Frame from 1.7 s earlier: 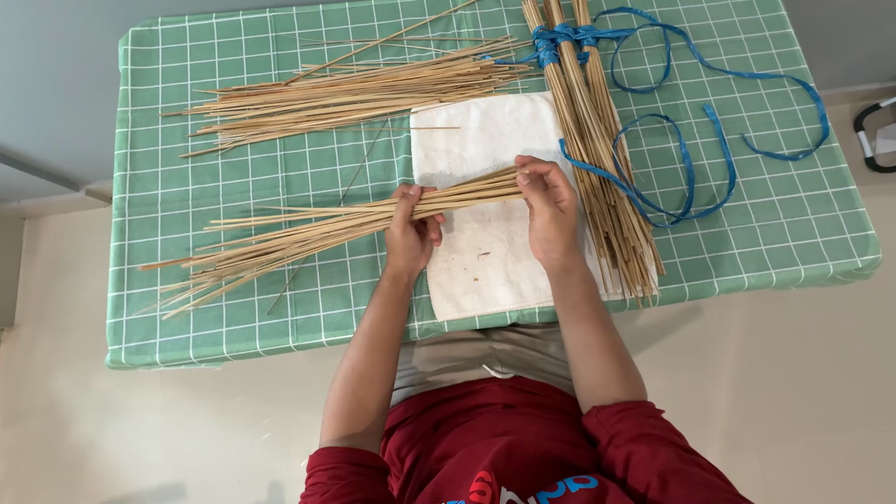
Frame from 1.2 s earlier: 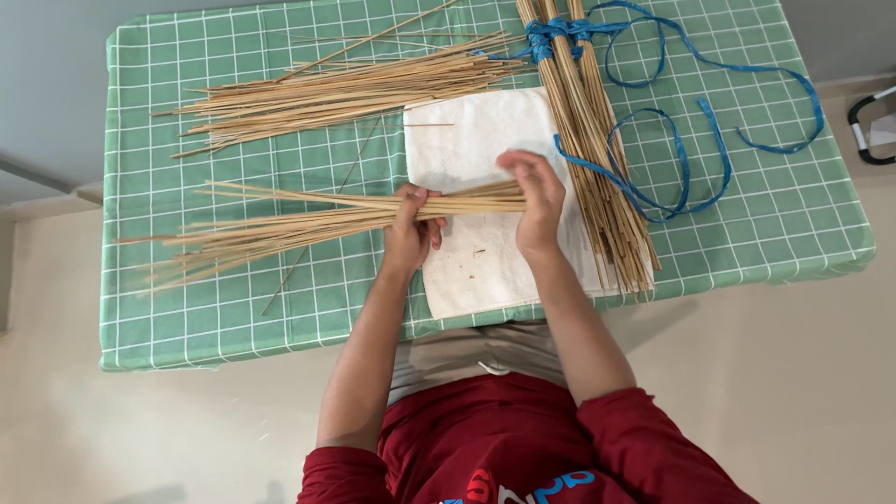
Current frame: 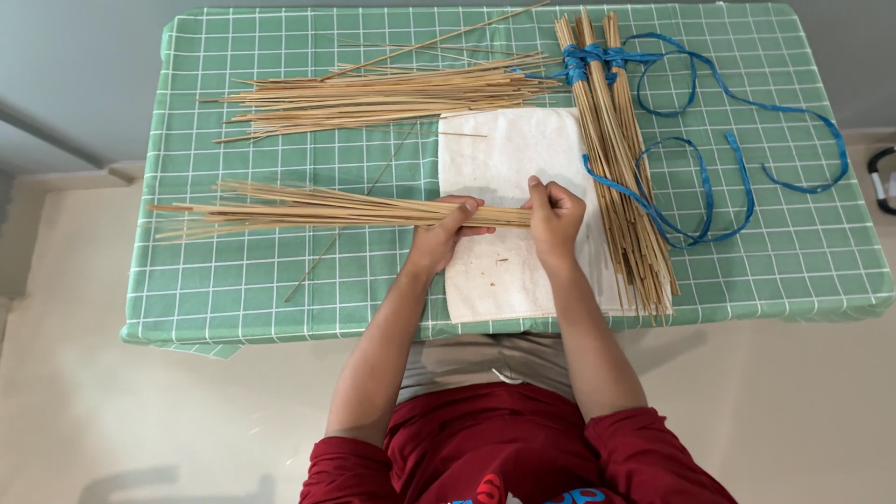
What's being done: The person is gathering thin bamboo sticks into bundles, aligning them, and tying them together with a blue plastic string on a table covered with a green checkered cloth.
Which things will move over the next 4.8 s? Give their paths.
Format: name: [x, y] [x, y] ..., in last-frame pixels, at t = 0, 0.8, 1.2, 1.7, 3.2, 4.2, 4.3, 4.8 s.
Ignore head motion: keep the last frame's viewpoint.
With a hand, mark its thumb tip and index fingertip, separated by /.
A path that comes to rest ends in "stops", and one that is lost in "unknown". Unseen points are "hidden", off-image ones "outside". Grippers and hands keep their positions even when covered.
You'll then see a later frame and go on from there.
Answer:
untied bundle of bamboo sticks: [364, 211] [371, 211] [370, 210] [365, 209] [377, 209] [362, 189] [360, 195] [361, 209]
single bamboo stick: hidden hidden [372, 110] [422, 114] hidden hidden hidden hidden
left hand: [474, 203]/[480, 199] [452, 195]/[461, 189] [453, 192]/[462, 187] [452, 187]/[458, 179] [461, 191]/[462, 188] [465, 193]/[463, 197] [462, 192]/[460, 198] [446, 187]/[443, 195]
right hand: [533, 179]/[524, 207] [478, 114]/[478, 97] [470, 114]/[469, 106] [570, 135]/[568, 128] [592, 177]/[539, 133] [549, 168]/[487, 172] [553, 154]/[489, 165] [461, 103]/[458, 93]

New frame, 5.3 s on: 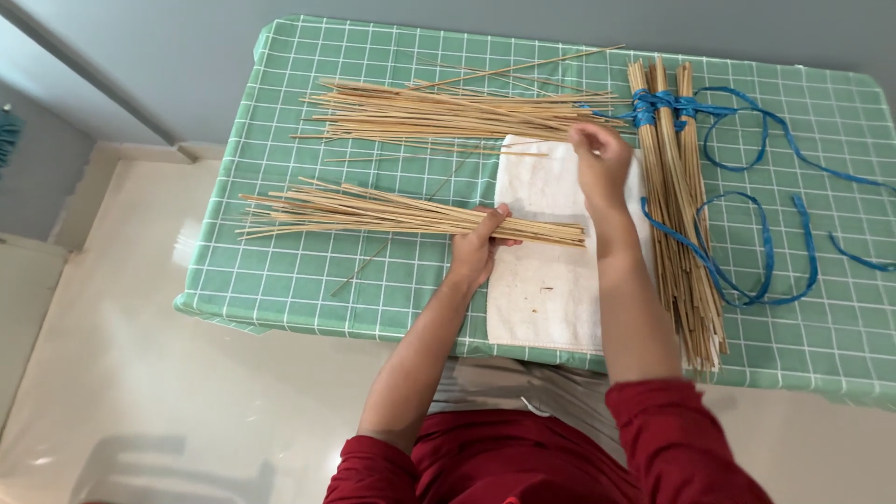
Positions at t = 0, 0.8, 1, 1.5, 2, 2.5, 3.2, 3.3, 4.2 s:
single bamboo stick: [455, 123] [636, 86] [723, 119] [663, 186] [664, 183] [642, 192] [633, 216] [632, 220] [568, 226]
right hand: [570, 132]/[574, 124] [715, 228]/[733, 244] [644, 235]/[665, 242] [560, 246]/[553, 242] [610, 192]/[632, 172] [578, 183]/[569, 185] [534, 213]/[524, 215] [533, 215]/[524, 217] [593, 230]/[595, 226]

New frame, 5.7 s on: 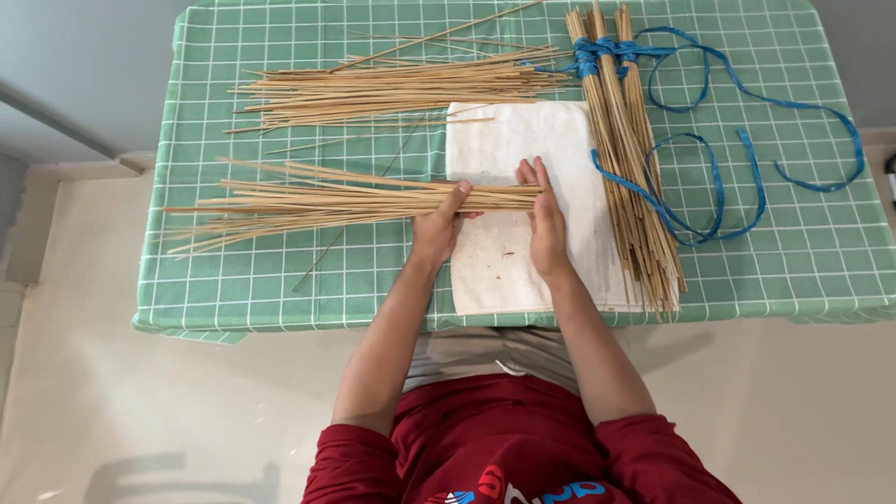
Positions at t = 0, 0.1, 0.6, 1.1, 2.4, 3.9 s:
single bamboo stick: hidden hidden hidden hidden [413, 97] [454, 118]
left hand: [469, 184]/[465, 188] [469, 185]/[463, 190] [457, 181]/[453, 189] [462, 184]/[458, 189] [458, 183]/[453, 194] [454, 183]/[446, 193]
right hand: [542, 194]/[538, 159] [554, 196]/[558, 157] [560, 198]/[570, 159] [579, 197]/[568, 157] [525, 116]/[545, 86] [601, 172]/[604, 163]

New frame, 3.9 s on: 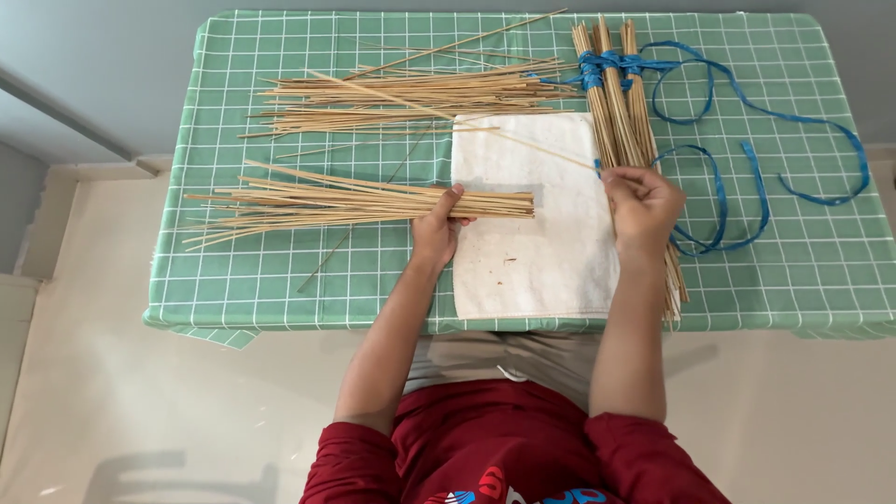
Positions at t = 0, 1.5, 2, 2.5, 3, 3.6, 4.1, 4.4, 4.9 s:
single bamboo stick: [462, 123] [656, 73] [635, 170] [620, 182] [470, 196] [433, 189] [403, 187] [392, 187] [377, 185]
right hand: [606, 177]/[609, 169] [632, 65]/[667, 64] [531, 181]/[547, 181] [719, 165]/[721, 165] [555, 194]/[560, 190] [613, 195]/[636, 193] [559, 197]/[576, 201] [557, 198]/[567, 203] [547, 206]/[545, 197]

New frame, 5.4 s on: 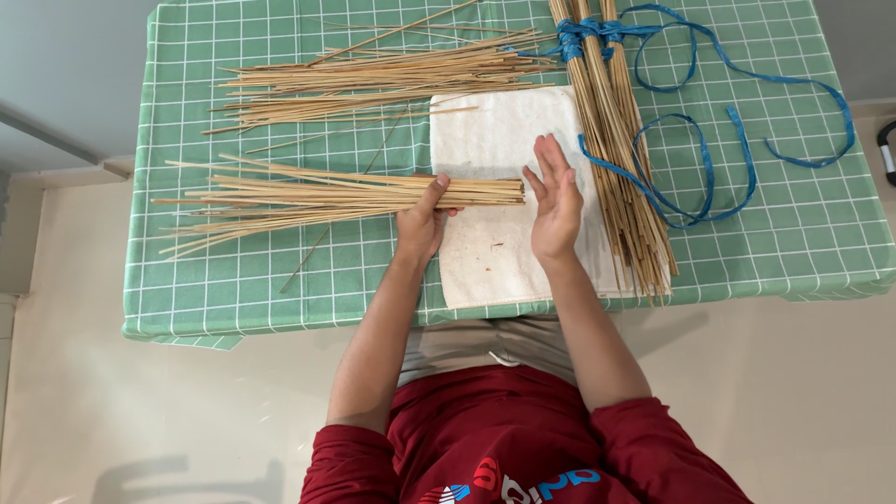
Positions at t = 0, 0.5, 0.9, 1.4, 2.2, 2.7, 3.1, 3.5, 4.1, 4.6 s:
untied bundle of bamboo sticks: [353, 197] [350, 196] [349, 195] [353, 193] [353, 197] [355, 202] [344, 198] [339, 204] stops
single bamboo stick: hidden hidden hidden hidden hidden hidden hidden [362, 117] [409, 72] [503, 118]
very thin bamboo stick: [361, 129] [361, 129] [361, 129] [361, 129] [361, 129] [361, 129] [361, 129] [361, 129] [366, 109] [412, 184]
left hand: [446, 177]/[442, 185] [458, 183]/[453, 192] [464, 186]/[461, 195] [467, 184]/[468, 179] [442, 174]/[459, 199] [458, 192]/[476, 185] [441, 192]/[458, 201] [421, 187]/[438, 194] [423, 187]/[440, 193] [423, 183]/[439, 180]
right hand: [572, 174]/[551, 137] [543, 179]/[516, 142] [512, 173]/[492, 199] [517, 178]/[510, 208] [511, 181]/[507, 211] [522, 183]/[516, 216] [498, 185]/[499, 217] [490, 120]/[488, 117] [511, 101]/[516, 99] [582, 143]/[582, 144]

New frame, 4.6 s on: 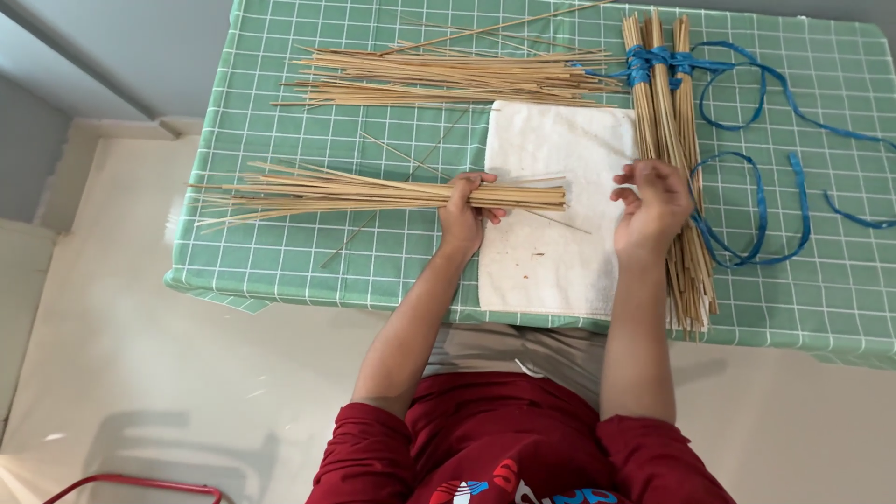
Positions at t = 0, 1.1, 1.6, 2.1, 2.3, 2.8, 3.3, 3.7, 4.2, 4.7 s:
very thin bamboo stick: [475, 185] [475, 185] [475, 185] [475, 185] [475, 185] [475, 185] [543, 177] [592, 172] [564, 153] [570, 164]
right hand: [644, 165]/[643, 166] [575, 180]/[577, 175] [610, 192]/[574, 150] [615, 195]/[573, 150] [620, 197]/[572, 150] [595, 205]/[592, 196] [582, 203]/[580, 198] [568, 186]/[565, 187] [581, 171]/[585, 167] [575, 161]/[570, 155]

